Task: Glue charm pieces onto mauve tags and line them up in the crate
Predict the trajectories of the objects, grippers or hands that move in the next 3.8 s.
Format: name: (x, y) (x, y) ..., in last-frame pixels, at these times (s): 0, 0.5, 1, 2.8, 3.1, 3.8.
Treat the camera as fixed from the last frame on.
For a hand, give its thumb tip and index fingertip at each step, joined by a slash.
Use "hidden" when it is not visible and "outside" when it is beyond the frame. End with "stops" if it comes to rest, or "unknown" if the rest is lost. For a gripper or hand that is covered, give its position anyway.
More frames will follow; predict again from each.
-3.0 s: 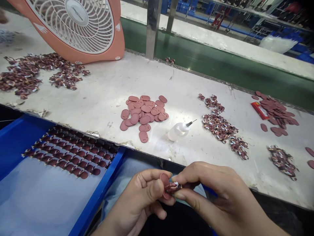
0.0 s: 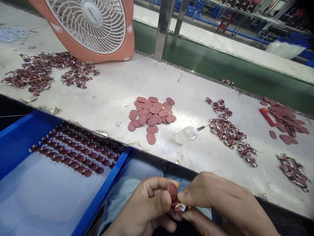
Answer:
mauve oval tag: (173, 194) (161, 191) (161, 173) (90, 181) (91, 180) hidden
small brown and white charm: (180, 207) (167, 197) (163, 182) (85, 183) (86, 182) hidden
left hand: (174, 193)/(177, 189) (158, 182)/(171, 193) (143, 173)/(157, 170) (89, 182)/(87, 184) (90, 181)/(88, 182) (124, 164)/(122, 151)
right hand: (185, 204)/(181, 205) (177, 201)/(170, 191) (168, 187)/(163, 181) unknown

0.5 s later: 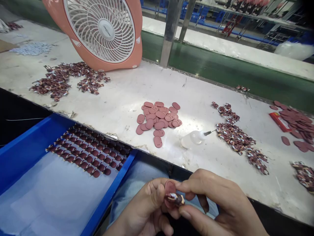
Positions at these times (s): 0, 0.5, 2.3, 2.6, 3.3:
mauve oval tag: (170, 193) (169, 175) (99, 181) (100, 180) hidden
small brown and white charm: (175, 199) (171, 185) (94, 183) (95, 182) hidden
left hand: (166, 184)/(179, 196) (152, 174)/(164, 173) (97, 182)/(96, 183) (98, 181)/(96, 182) (133, 165)/(132, 153)
right hand: (185, 203)/(179, 193) (176, 189)/(171, 183) unknown

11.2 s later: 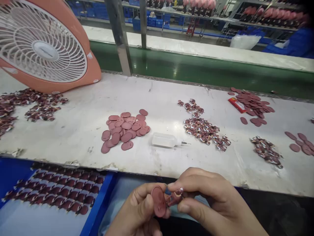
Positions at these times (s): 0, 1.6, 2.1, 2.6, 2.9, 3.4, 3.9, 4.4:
mauve oval tag: (158, 201) (155, 194) (155, 202) (155, 210) (154, 215) (142, 222) (131, 225) (123, 225)
small brown and white charm: (175, 195) (160, 199) (161, 211) (163, 225) (161, 232) outside outside (126, 226)
left hand: (158, 195)/(168, 194) (154, 187)/(162, 188) unknown
right hand: (177, 203)/(169, 194) (169, 201)/(159, 205) (182, 229)/outside (171, 221)/(155, 219) (170, 230)/(156, 230) outside outside (134, 234)/(117, 227)

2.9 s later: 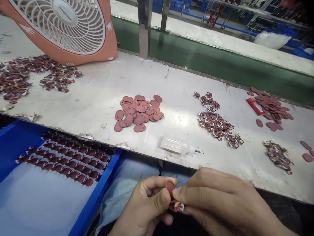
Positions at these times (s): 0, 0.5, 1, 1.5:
mauve oval tag: (170, 191) (158, 196) (148, 196) (139, 195)
small brown and white charm: (178, 206) (165, 212) (153, 208) (142, 197)
left hand: (174, 191)/(175, 186) (161, 194)/(166, 189) (145, 192)/(158, 189) (129, 187)/(142, 194)
right hand: (186, 207)/(175, 204) (173, 210)/(161, 213) (159, 215)/(144, 210) (155, 203)/(140, 195)

